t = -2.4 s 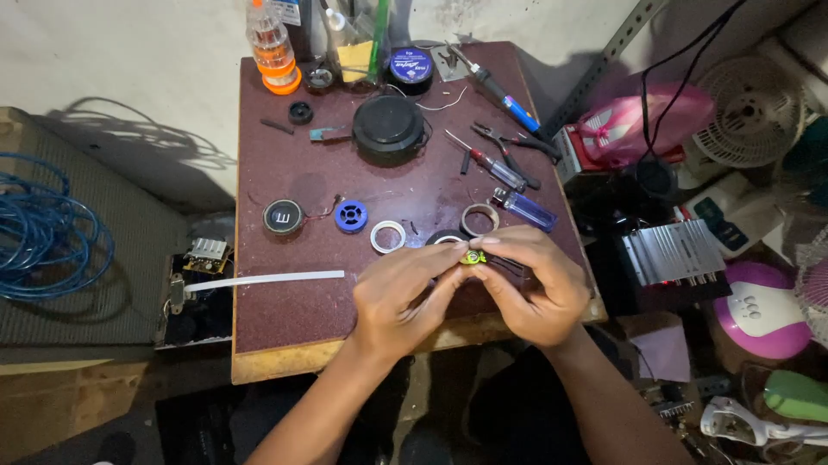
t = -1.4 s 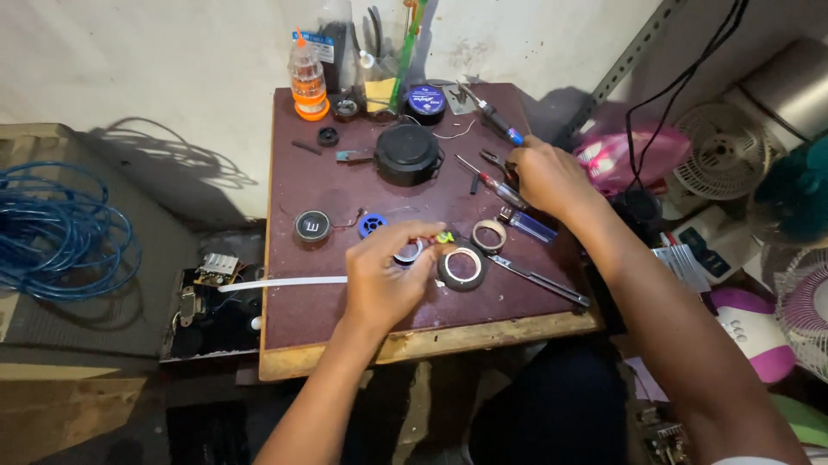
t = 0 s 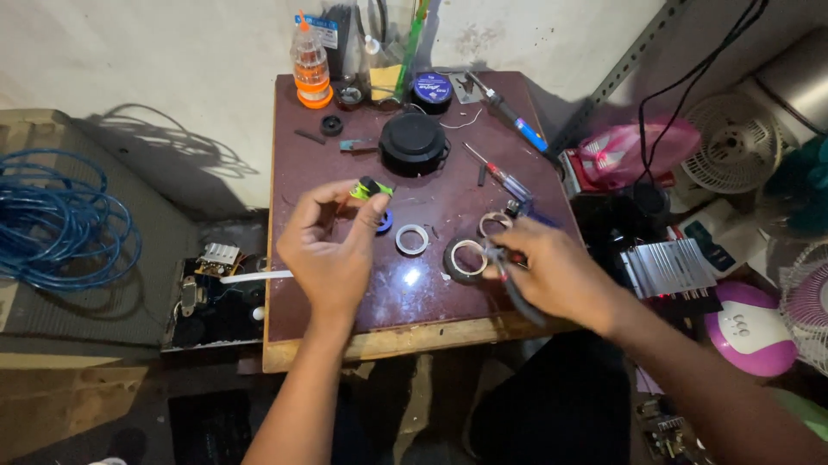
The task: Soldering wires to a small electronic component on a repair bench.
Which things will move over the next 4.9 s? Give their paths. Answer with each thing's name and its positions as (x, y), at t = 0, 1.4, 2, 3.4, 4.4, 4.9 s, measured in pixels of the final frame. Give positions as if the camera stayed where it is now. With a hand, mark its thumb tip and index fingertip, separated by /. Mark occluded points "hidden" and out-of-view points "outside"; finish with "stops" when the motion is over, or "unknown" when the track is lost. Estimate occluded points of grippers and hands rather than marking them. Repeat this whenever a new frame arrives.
small green circuit board: (371, 189) (309, 188) (405, 183) (444, 184) stops
black and red handled pliers: (512, 282) (407, 213) (475, 258) (480, 232) stops
thin brown cardboard tape roll: (495, 227) (383, 179) (345, 174) stops
left hand: (388, 193)/(359, 183) (329, 189)/(294, 193) (421, 199)/(407, 171) (442, 192)/(451, 180) (433, 192)/(447, 187) (434, 193)/(446, 185)
right hand: (503, 273)/(485, 254) (410, 203)/(404, 202) (479, 256)/(470, 245) (500, 231)/(501, 220) (572, 274)/(570, 271) unknown

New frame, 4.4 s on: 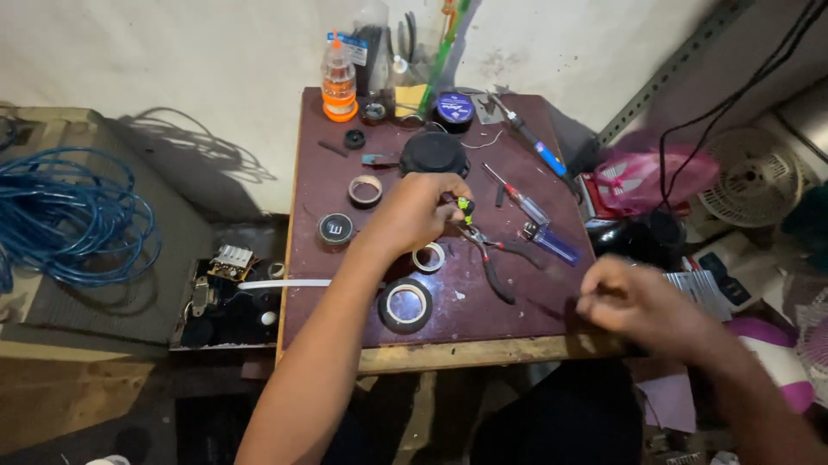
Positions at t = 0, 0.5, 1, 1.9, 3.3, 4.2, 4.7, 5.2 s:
small green circuit board: (464, 208) (461, 210) (464, 213) (466, 213) (469, 220) (472, 230) stops
left hand: (452, 213)/(467, 209) (453, 214)/(465, 207) (458, 215)/(471, 206) (462, 218)/(472, 211) (472, 228)/(479, 218) (461, 241)/(476, 214) (473, 241)/(482, 228) (470, 244)/(478, 229)

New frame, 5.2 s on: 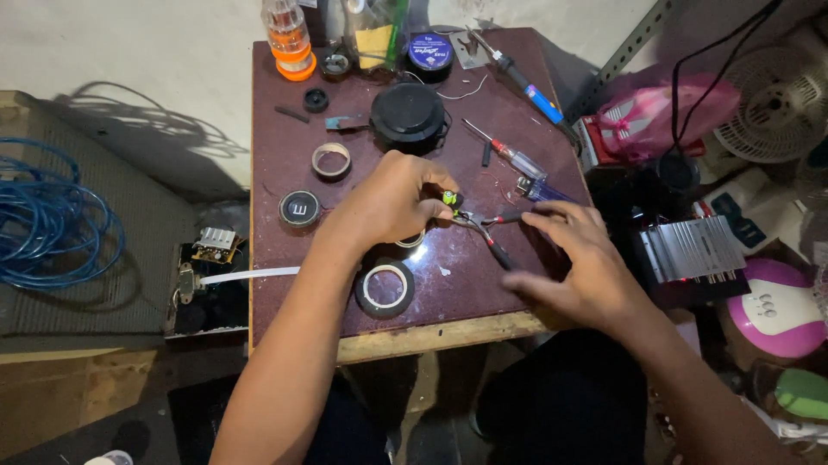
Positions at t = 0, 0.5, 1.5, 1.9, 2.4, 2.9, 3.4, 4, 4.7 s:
round blue plastic part with wires: hidden hidden hidden (365, 208) (366, 207) (361, 205) (405, 234) (390, 243) (361, 245)
left hand: (452, 215)/(460, 198) (444, 219)/(463, 185) (427, 196)/(441, 185) (344, 132)/(374, 103) (372, 219)/(374, 188) (371, 224)/(371, 188) (421, 254)/(427, 211) (434, 219)/(437, 238) (409, 218)/(412, 234)
right hand: (513, 268)/(525, 213) (512, 277)/(525, 211) (482, 245)/(480, 205) (442, 243)/(442, 200) (546, 152)/(536, 136) (513, 166)/(505, 145) (463, 205)/(453, 200) (454, 212)/(445, 212) (434, 220)/(430, 198)

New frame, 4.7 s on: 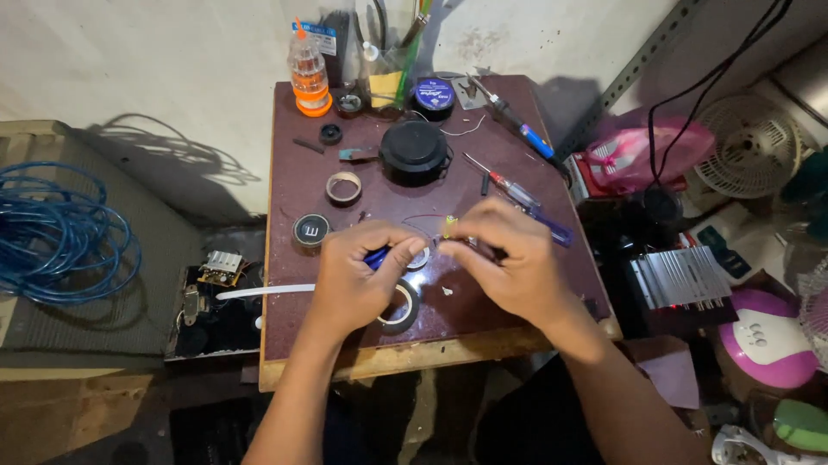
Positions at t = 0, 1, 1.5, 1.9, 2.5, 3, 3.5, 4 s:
blue soldering iron: (514, 119) (524, 100) (559, 153) (532, 132) (508, 129) (500, 139) stops
round blue plastic part with wires: (376, 258) (355, 246) (363, 245) (385, 234) (395, 227) stops
left hand: (419, 236)/(422, 251) (390, 214)/(399, 230) (397, 215)/(406, 229) (418, 219)/(421, 221) (427, 212)/(430, 221) stops
right hand: (441, 238)/(438, 218) (526, 120)/(536, 107) (569, 119)/(561, 102) (535, 121)/(545, 114) (518, 121)/(506, 113) (504, 125)/(501, 119) (497, 128)/(495, 122) (495, 129)/(493, 121)

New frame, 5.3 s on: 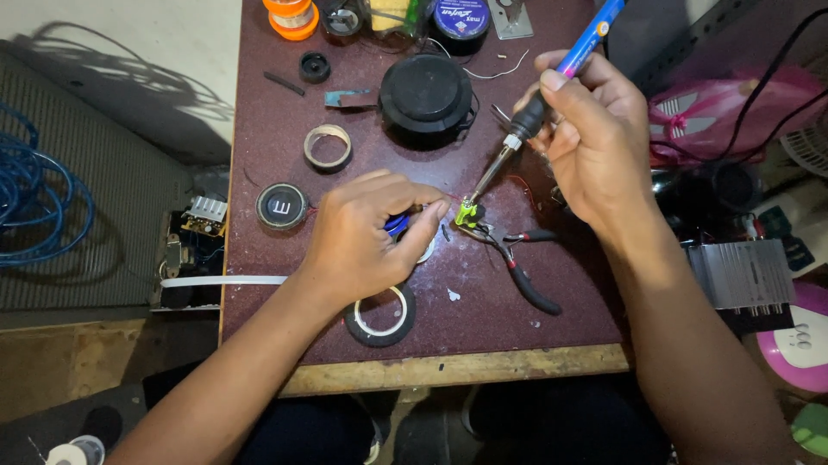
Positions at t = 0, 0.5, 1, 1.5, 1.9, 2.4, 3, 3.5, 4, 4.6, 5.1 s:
right hand: (545, 80)/(542, 65) (547, 81)/(543, 66) (543, 82)/(540, 67) (549, 78)/(544, 65) (542, 83)/(538, 69) (540, 84)/(536, 69) (553, 76)/(548, 63) (545, 79)/(541, 67) (540, 83)/(535, 70) (558, 72)/(550, 61) (566, 69)/(557, 57)

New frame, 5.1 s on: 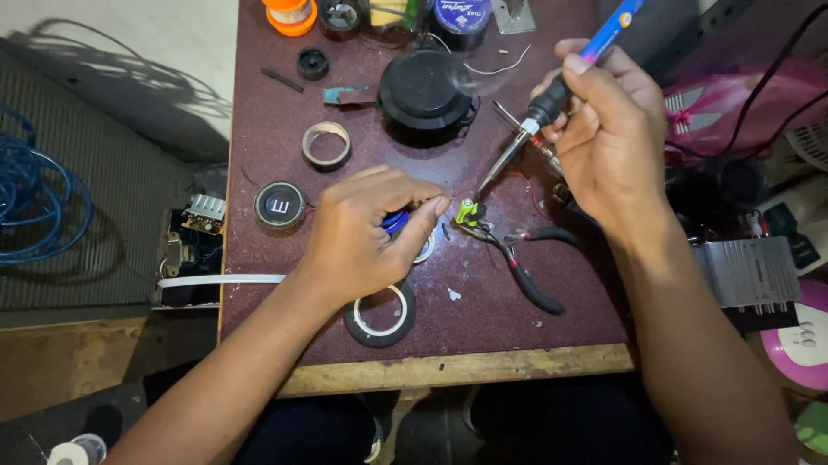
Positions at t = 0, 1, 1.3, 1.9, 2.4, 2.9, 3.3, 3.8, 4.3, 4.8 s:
blue soldering iron: (559, 92) (555, 93) (549, 96) (542, 101) (544, 100) (560, 92) (565, 90) (573, 86) stops
round blue plastic part with wires: (395, 221) (399, 223) (400, 223) (401, 223) (400, 222) (385, 214) (382, 213) (378, 205) (396, 234) hidden
left hand: (444, 202)/(443, 211) (448, 204)/(450, 211) (448, 205)/(449, 210) (449, 204)/(450, 210) (449, 203)/(450, 210) (433, 192)/(432, 202) (428, 190)/(424, 202) (425, 188)/(411, 206) (435, 227)/(415, 241) (480, 288)/(443, 283)
right hand: (570, 63)/(561, 51) (558, 68)/(552, 56) (552, 73)/(547, 60) (545, 79)/(540, 64) (548, 75)/(543, 61) (572, 65)/(561, 53) (576, 65)/(564, 53) (584, 61)/(573, 50) (588, 61)/(579, 49) (590, 61)/(582, 49)

